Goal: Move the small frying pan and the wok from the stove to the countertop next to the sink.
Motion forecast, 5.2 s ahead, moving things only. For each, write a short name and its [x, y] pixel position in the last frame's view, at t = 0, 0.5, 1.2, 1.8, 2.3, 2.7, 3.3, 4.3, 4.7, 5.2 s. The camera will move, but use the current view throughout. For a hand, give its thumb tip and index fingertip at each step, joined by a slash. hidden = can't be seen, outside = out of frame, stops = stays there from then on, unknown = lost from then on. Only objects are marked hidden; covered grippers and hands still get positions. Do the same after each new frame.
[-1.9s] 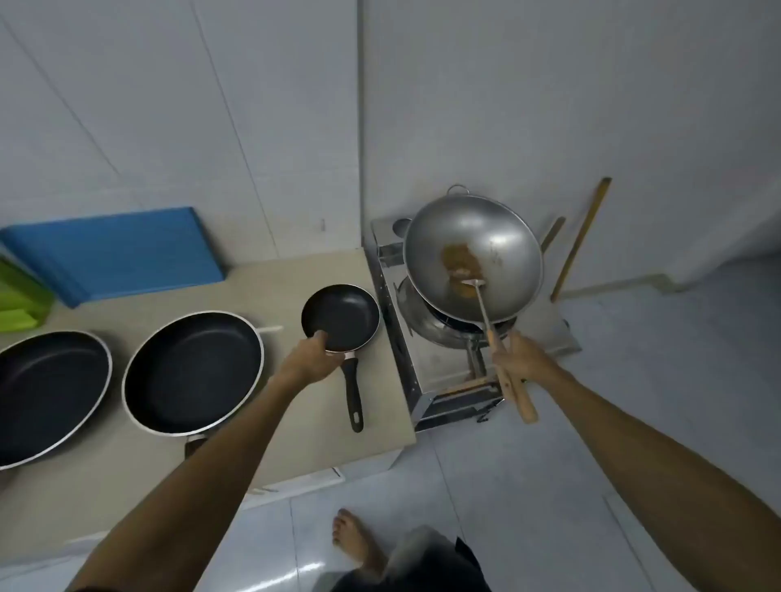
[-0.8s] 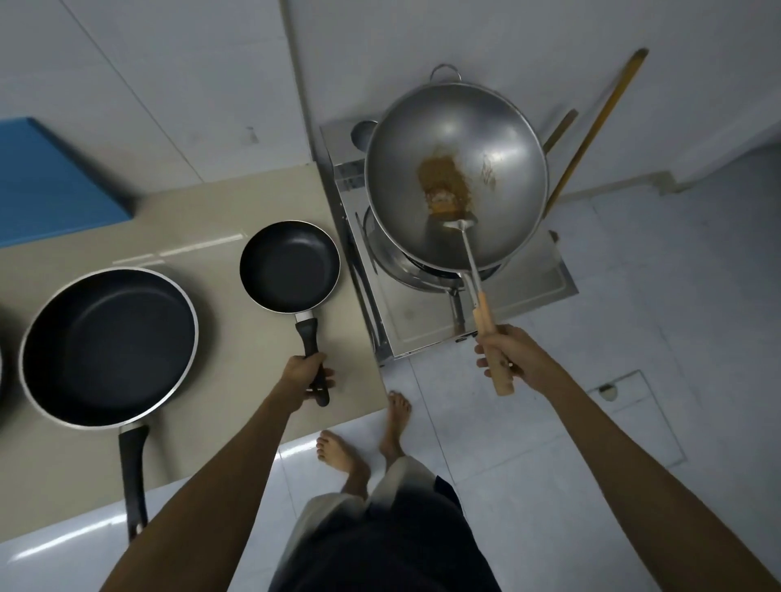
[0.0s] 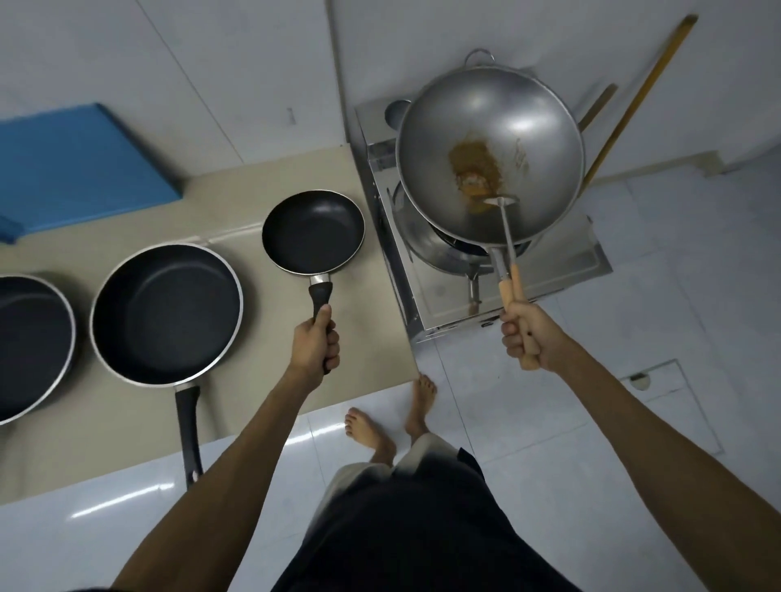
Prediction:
small black frying pan: [314, 233] [242, 228] outside outside outside outside hidden hidden hidden outside
steel wok with wooden-handled spatula: [489, 155] [481, 153] [252, 221] outside outside outside outside outside outside outside
left hand: [327, 309]/[328, 331] [257, 323]/[264, 344] [11, 523]/[39, 547] outside outside outside outside outside outside outside
right hand: [505, 322]/[511, 320] [503, 344]/[511, 342] [380, 426]/[389, 430] outside outside outside outside outside outside outside

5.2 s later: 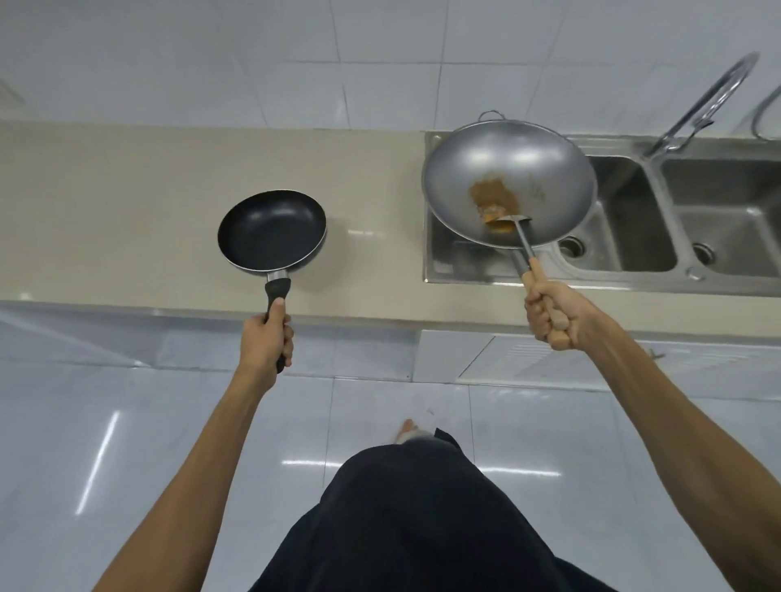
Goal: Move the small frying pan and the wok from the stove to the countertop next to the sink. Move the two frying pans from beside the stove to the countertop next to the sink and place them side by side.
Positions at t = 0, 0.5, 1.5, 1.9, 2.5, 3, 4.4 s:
small black frying pan: [272, 232] [274, 200] [282, 165] [285, 161] [287, 164] [289, 161] hidden
steel wok with wooden-handled spatula: [509, 184] [490, 164] [476, 158] [476, 154] [477, 147] [489, 151] [586, 152]
left hand: [278, 298]/[288, 320] [276, 265]/[283, 287] [289, 235]/[283, 240] [289, 229]/[284, 236] [293, 235]/[287, 242] [293, 220]/[270, 213] outside
right hand: [527, 300]/[541, 299] [512, 281]/[523, 281] [494, 298]/[500, 304] [494, 295]/[501, 301] [480, 294]/[488, 300] [467, 285]/[494, 284] outside

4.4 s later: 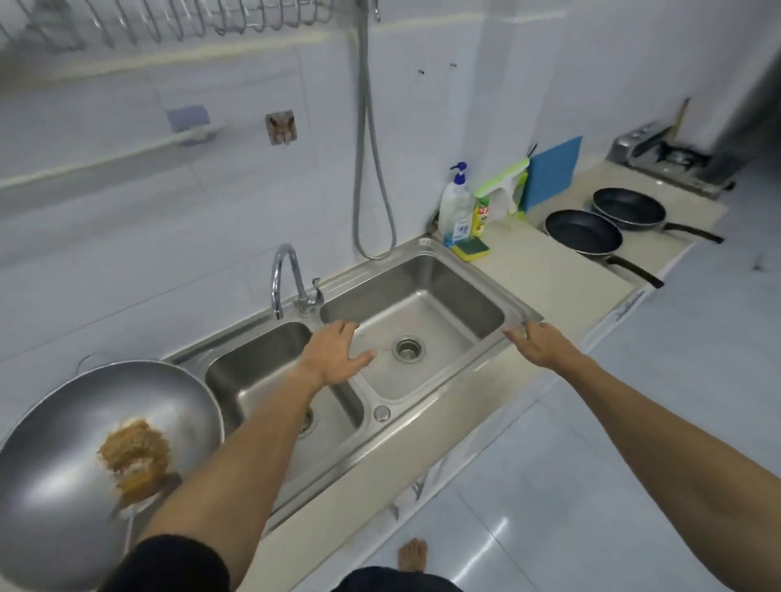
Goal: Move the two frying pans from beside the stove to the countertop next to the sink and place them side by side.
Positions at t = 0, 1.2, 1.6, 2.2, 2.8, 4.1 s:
left hand: [375, 350]/[354, 324] [677, 259]/[651, 243] [712, 230]/[694, 216] [702, 200]/[682, 189] [681, 227]/[654, 222] [642, 253]/[648, 265]
right hand: [506, 328]/[527, 329] outside outside [777, 208]/outside [716, 211]/[712, 210] [679, 233]/[686, 242]

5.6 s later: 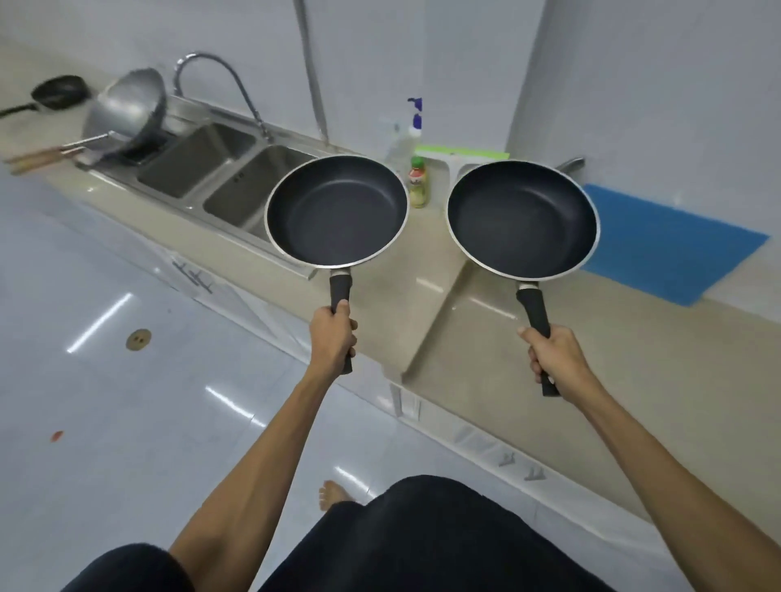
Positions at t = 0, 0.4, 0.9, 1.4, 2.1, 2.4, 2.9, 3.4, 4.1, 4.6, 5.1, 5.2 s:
large black frying pan with silver rim: [337, 211] [177, 207] [73, 176] outside outside outside outside outside outside outside outside outside
large black frying pan with silver rim: [522, 221] [363, 174] [249, 136] [118, 102] outside outside outside outside [5, 72] [5, 73] [11, 71] [12, 72]
left hand: [341, 304]/[349, 318] [164, 287]/[174, 299] [63, 238]/[75, 249] outside outside outside outside outside outside outside outside outside
right hand: [522, 330]/[531, 342] [346, 266]/[354, 276] [235, 200]/[242, 209] [117, 144]/[128, 150] outside outside outside outside outside outside outside outside

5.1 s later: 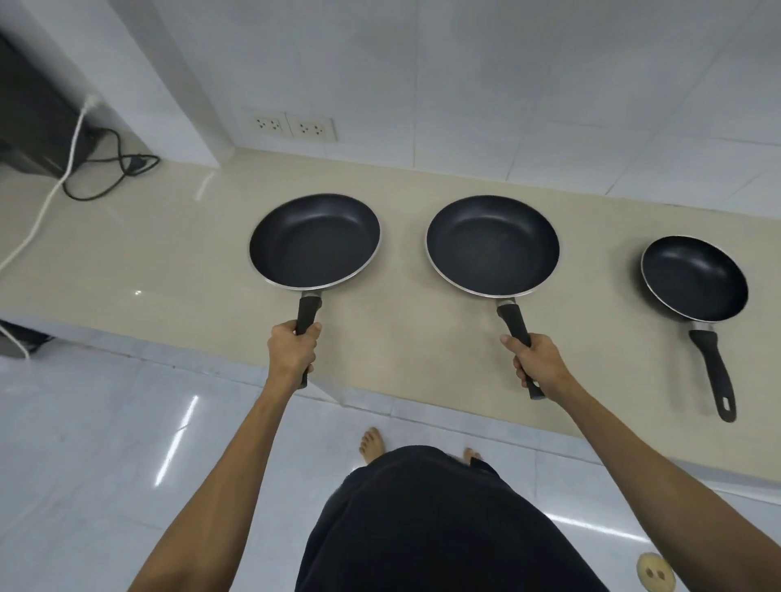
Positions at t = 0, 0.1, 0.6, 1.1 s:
large black frying pan with silver rim: [315, 242] [312, 238] [304, 225] [286, 221]
left hand: [314, 325]/[313, 334] [310, 319]/[308, 329] [301, 303]/[298, 313] [285, 304]/[280, 304]
right hand: [505, 337]/[514, 353] [501, 337]/[509, 353] [475, 338]/[481, 356] [476, 338]/[481, 357]

